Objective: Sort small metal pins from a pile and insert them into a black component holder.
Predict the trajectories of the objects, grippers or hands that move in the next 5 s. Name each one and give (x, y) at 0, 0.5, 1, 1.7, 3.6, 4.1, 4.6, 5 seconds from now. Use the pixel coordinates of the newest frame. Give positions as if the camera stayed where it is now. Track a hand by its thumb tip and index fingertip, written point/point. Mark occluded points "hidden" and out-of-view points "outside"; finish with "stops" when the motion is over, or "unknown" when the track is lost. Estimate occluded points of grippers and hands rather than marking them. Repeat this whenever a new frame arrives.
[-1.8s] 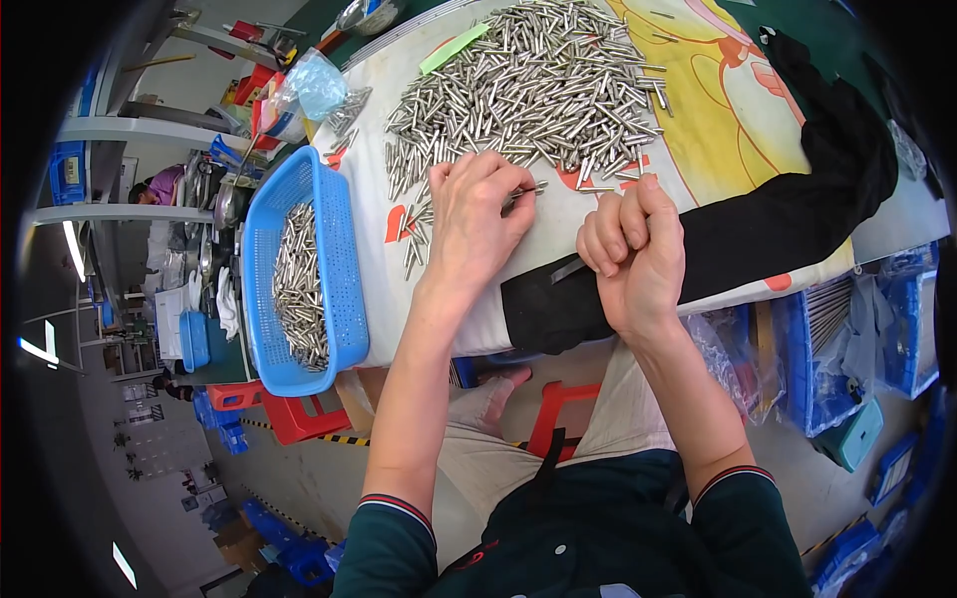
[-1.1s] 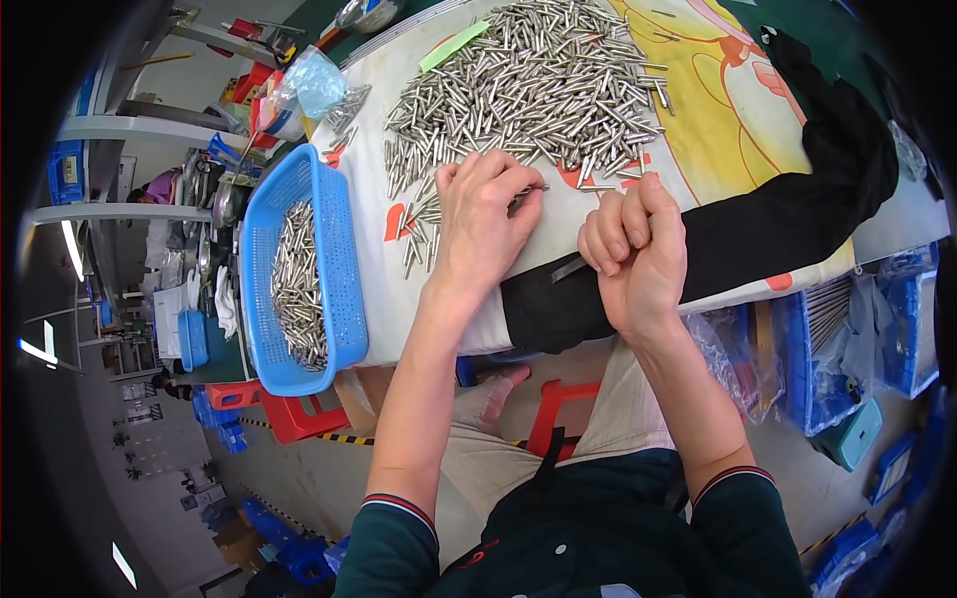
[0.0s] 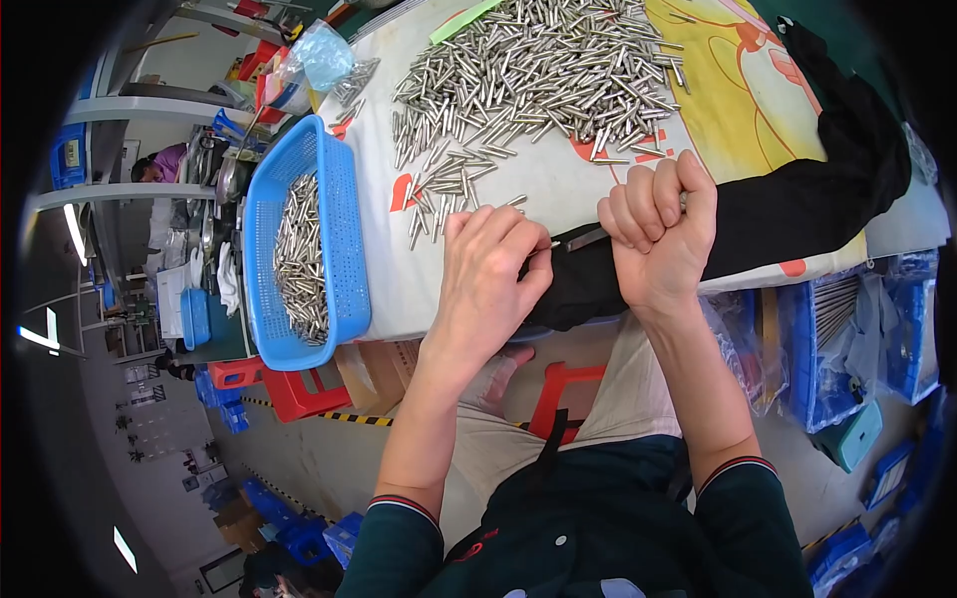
flat metal blade tool: (589, 238) (576, 234) (563, 235) hidden hidden hidden (580, 232) (580, 232)
small bunch of metal pins: (544, 248) (547, 243) (550, 241) hidden (514, 206) stops
left hand: (530, 252)/(531, 249) (532, 253)/(536, 244) (533, 253)/(535, 244) (537, 255)/(538, 251) (482, 175)/(484, 171) (511, 146)/(516, 140) (506, 157)/(508, 150) (511, 157)/(517, 149)
right hand: (681, 153)/(670, 219) (661, 137)/(649, 212) (615, 128)/(614, 208) (544, 182)/(551, 243) unknown

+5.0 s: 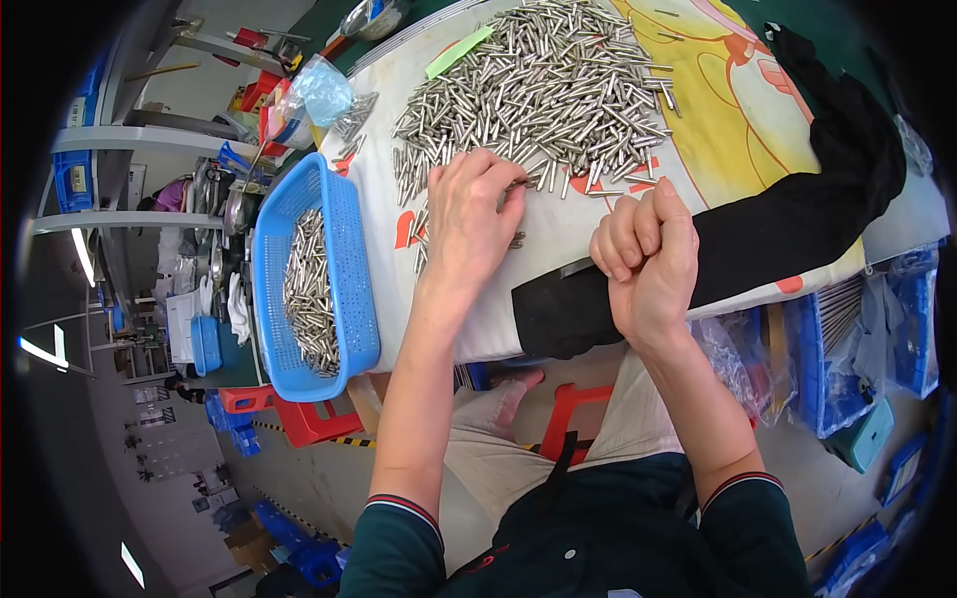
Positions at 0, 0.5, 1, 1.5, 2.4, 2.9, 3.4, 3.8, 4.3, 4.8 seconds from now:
small bunch of metal pins: (525, 182) (527, 192) (524, 199) (518, 214) (548, 277) stops
left hand: (511, 190)/(516, 182) (503, 197)/(511, 192) (500, 206)/(508, 200) (515, 218)/(514, 212) (530, 285)/(532, 278) (532, 284)/(532, 276) (532, 284)/(533, 276) (533, 284)/(534, 274) (538, 282)/(535, 277) (532, 276)/(533, 269)

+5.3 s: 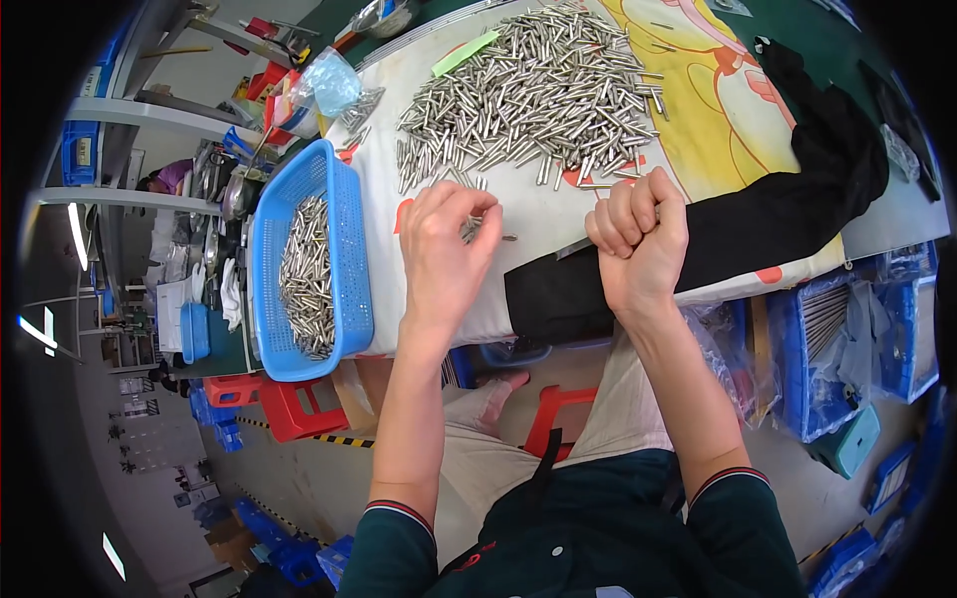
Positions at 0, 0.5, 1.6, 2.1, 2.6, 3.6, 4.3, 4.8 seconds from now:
flat metal blade tool: (576, 248) (572, 248) (578, 196) (573, 249) (567, 246) (575, 250) (578, 250) hidden
small bunch of metal pins: hidden (531, 180) (530, 213) (549, 265) (547, 262) (472, 252) hidden hidden
left hand: (487, 211)/(484, 208) (524, 190)/(530, 176) (524, 217)/(521, 212) (542, 269)/(534, 266) (540, 266)/(534, 262) (466, 239)/(460, 236) (530, 193)/(527, 187) (528, 197)/(527, 190)
right hand: (656, 168)/(649, 226) (652, 171)/(643, 230) (676, 120)/(661, 183) (656, 159)/(646, 225) (645, 156)/(634, 227) (654, 168)/(646, 231) (665, 172)/(656, 232) unknown

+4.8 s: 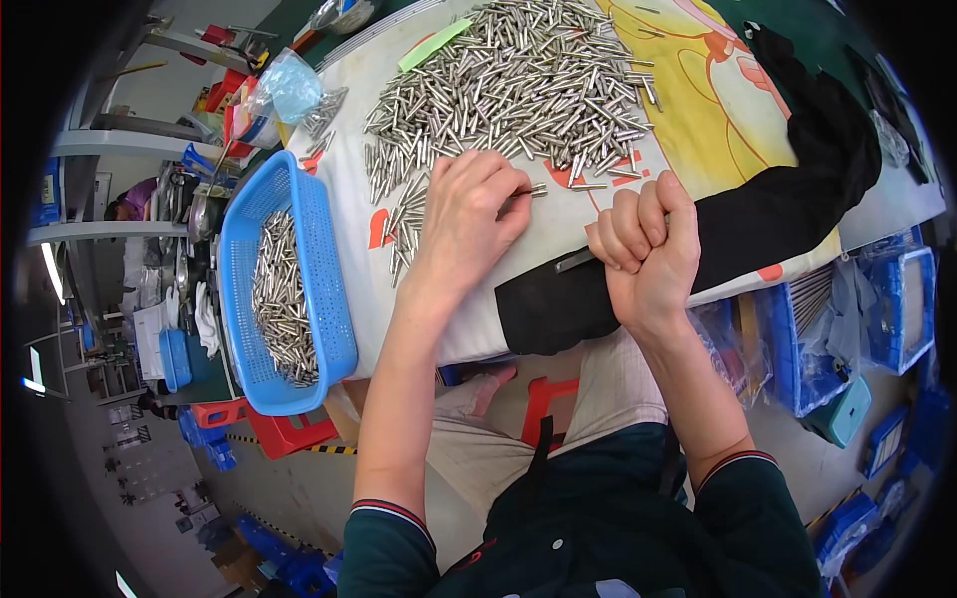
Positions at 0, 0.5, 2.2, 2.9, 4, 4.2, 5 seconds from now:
small bunch of metal pins: (534, 190) (530, 187) (517, 186) (536, 266) (550, 270) stops
left hand: (515, 200)/(514, 192) (507, 194)/(508, 190) (497, 196)/(501, 186) (509, 267)/(515, 261) (533, 280)/(530, 275) stops

